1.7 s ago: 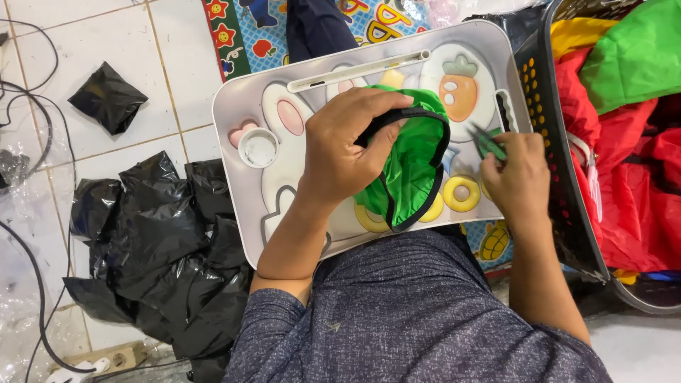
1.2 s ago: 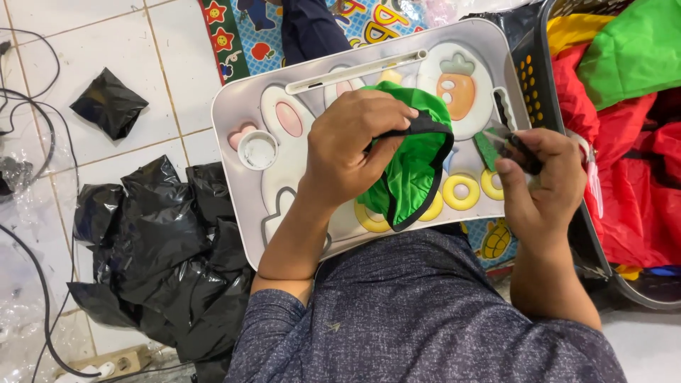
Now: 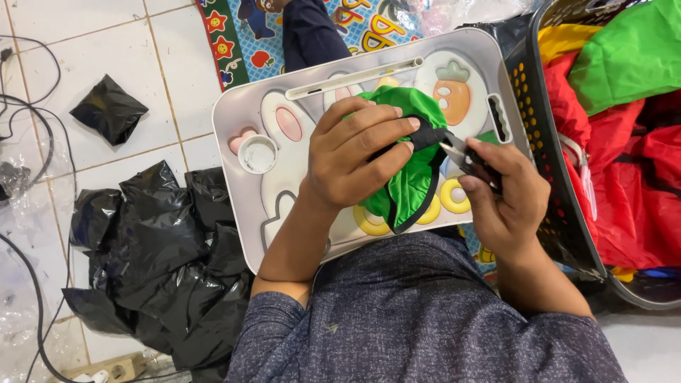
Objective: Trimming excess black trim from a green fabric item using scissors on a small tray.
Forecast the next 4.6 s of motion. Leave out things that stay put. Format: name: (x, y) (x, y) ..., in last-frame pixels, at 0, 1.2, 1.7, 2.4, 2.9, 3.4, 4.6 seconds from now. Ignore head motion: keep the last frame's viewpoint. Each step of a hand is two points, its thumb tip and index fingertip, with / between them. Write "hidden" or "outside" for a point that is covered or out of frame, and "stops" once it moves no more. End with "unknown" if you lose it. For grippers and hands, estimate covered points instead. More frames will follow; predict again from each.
black thread snip scissors: (470, 162) (456, 153) (457, 155) (456, 154) (484, 143) (495, 137) (471, 137)
left hand: (418, 144)/(412, 150) (413, 136)/(413, 127) (411, 137)/(416, 128) (412, 140)/(416, 131) (413, 140)/(413, 131) (411, 142)/(411, 131) (412, 143)/(422, 99)
right hand: (463, 174)/(469, 141) (453, 163)/(449, 138) (452, 162)/(451, 137) (452, 161)/(450, 136) (478, 156)/(484, 128) (459, 134)/(458, 134) (450, 125)/(444, 110)

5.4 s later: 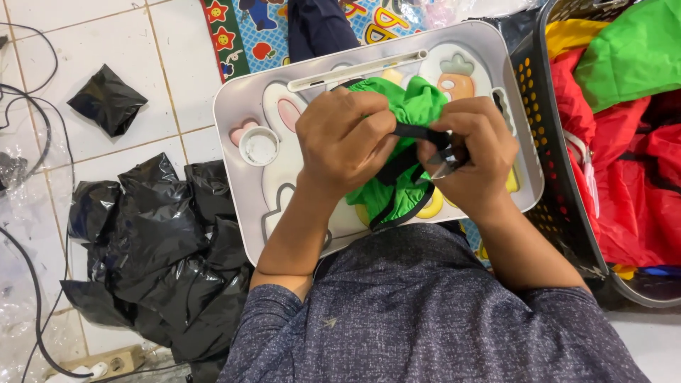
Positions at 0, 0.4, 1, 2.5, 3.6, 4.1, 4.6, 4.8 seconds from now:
green fabric cover with black trim: (396, 149) (398, 147) (399, 156) (406, 156) (411, 156) (399, 153) (394, 162) (399, 159)
black thread snip scissors: (447, 162) (480, 174) (518, 145) (476, 173) (512, 180) (513, 124) (457, 140) (481, 142)
left hand: (392, 104)/(400, 122) (335, 96)/(354, 133) (368, 109)/(374, 123) (373, 122)/(372, 130) (360, 125)/(369, 110) (386, 115)/(393, 107) (404, 132)/(396, 106) (383, 116)/(387, 107)
right hand: (417, 126)/(437, 123) (460, 130)/(472, 133) (478, 126)/(472, 125) (475, 126)/(486, 138) (512, 134)/(523, 153) (477, 112)/(483, 109) (435, 137)/(429, 115) (452, 109)/(454, 107)

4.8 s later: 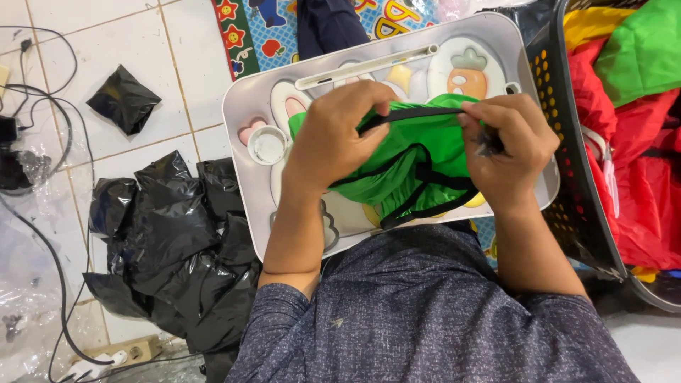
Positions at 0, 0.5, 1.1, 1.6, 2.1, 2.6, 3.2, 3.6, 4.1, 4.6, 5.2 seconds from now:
green fabric cover with black trim: (404, 157) (403, 139) (390, 153) (387, 149) (355, 119) (386, 147) (417, 144) (403, 143) (396, 140) (380, 136) (389, 140)
black thread snip scissors: (490, 141) (513, 166) (459, 163) (499, 104) (497, 1) (503, 83) (519, 114) (497, 159) (482, 168) (509, 155) (499, 110)
left hand: (388, 114)/(392, 105) (329, 110)/(324, 116) (372, 128)/(365, 118) (344, 91)/(348, 104) (299, 91)/(286, 73) (316, 104)/(321, 101) (392, 129)/(391, 130) (403, 155)/(404, 143) (370, 145)/(362, 159) (337, 151)/(331, 174) (351, 134)/(358, 135)
right hand: (460, 106)/(462, 104) (506, 119)/(510, 119) (423, 139)/(444, 113) (466, 103)/(456, 105) (447, 0)/(440, 6) (474, 88)/(467, 94) (489, 118)/(482, 123) (447, 176)/(458, 142) (462, 135)/(470, 135) (478, 131)/(490, 131) (467, 114)/(466, 119)

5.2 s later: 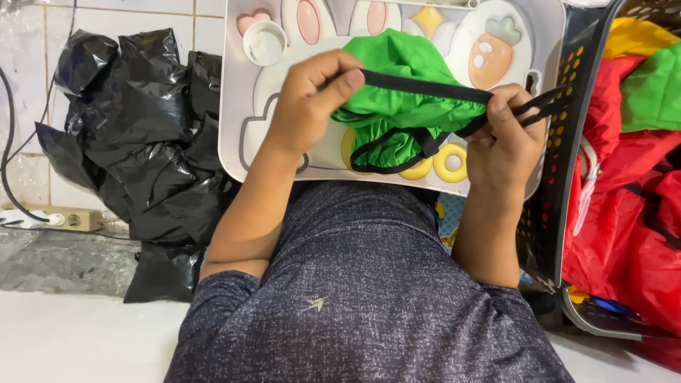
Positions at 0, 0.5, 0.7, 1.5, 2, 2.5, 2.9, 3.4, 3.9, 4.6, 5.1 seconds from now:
green fabric cover with black trim: (402, 101) (379, 102) (387, 97) (392, 108) (388, 64) (391, 58) (364, 69) (367, 83) (363, 71) stops
black thread snip scissors: (537, 107) (535, 106) (530, 115) (496, 106) (553, 88) (508, 147) (505, 138) (526, 118) (480, 137) (461, 173) (458, 175)
left hand: (361, 78)/(369, 83) (307, 45)/(315, 59) (363, 69)/(364, 62) (382, 53)/(368, 58) outside (333, 71)/(343, 69) (388, 117)/(388, 102) (350, 79)/(358, 92) (385, 108)/(392, 92) (374, 114)/(362, 124) (374, 111)/(376, 130)
right hand: (501, 100)/(496, 105) (502, 101)/(502, 109) (493, 104)/(483, 109) (441, 71)/(473, 55) (539, 62)/(546, 56) (488, 120)/(492, 107) (467, 118)/(476, 117) (491, 115)/(493, 115) (437, 113)/(463, 95) (473, 137)/(482, 151) (468, 125)/(463, 138)

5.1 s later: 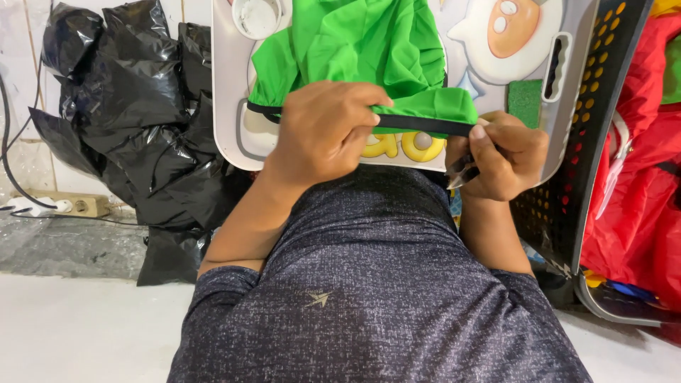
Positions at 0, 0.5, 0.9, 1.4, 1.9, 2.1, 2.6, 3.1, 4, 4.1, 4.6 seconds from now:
green fabric cover with black trim: (356, 59) (355, 58) (346, 59) (345, 57) (344, 56) (343, 56) (344, 55) (338, 56) (335, 59) stops
black thread snip scissors: (463, 171) (455, 169) (485, 144) (469, 126) (460, 123) (461, 120) (458, 128) (452, 116) (445, 115) stops
left hand: (370, 105)/(372, 125) (423, 134)/(422, 115) (417, 121)/(414, 109) (413, 120)/(414, 106) (414, 116)/(408, 107) (412, 115)/(415, 101) (414, 110)/(419, 92) (407, 105)/(407, 92) (409, 117)/(414, 101) (408, 118)/(416, 101) (405, 124)/(412, 106)
right hand: (474, 116)/(469, 131) (458, 115)/(468, 132) (450, 114)/(468, 103) (435, 115)/(436, 104) (427, 109)/(431, 92) (427, 108)/(434, 101) (435, 98)/(445, 98) (439, 123)/(454, 102) (427, 131)/(448, 103) (427, 130)/(448, 102) (429, 137)/(445, 105)

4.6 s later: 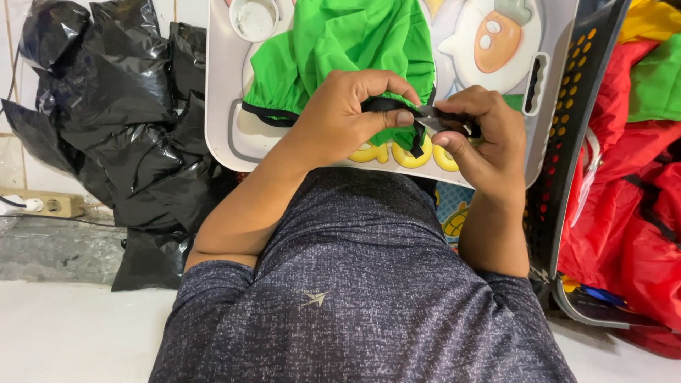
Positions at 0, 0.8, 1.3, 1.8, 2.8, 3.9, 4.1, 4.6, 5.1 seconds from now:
green fabric cover with black trim: (343, 59) (343, 59) (344, 59) (342, 58) (351, 59) (375, 78) (369, 78) (375, 70) (391, 67)
black thread snip scissors: (446, 120) (444, 120) (444, 120) (449, 117) (474, 158) (548, 110) (510, 117) (459, 155) (493, 151)
left hand: (409, 125)/(417, 107) (408, 123)/(414, 106) (406, 125)/(413, 107) (404, 123)/(409, 106) (392, 100)/(381, 111) (372, 86)/(376, 96) (377, 118)/(387, 115) (394, 91)/(392, 99) (353, 88)/(329, 113)
right hand: (430, 139)/(447, 108) (424, 136)/(443, 108) (425, 136)/(443, 111) (432, 132)/(450, 106) (456, 105)/(462, 124) (508, 99)/(512, 96) (473, 109)/(478, 101) (445, 102)/(461, 103) (496, 102)/(504, 117)

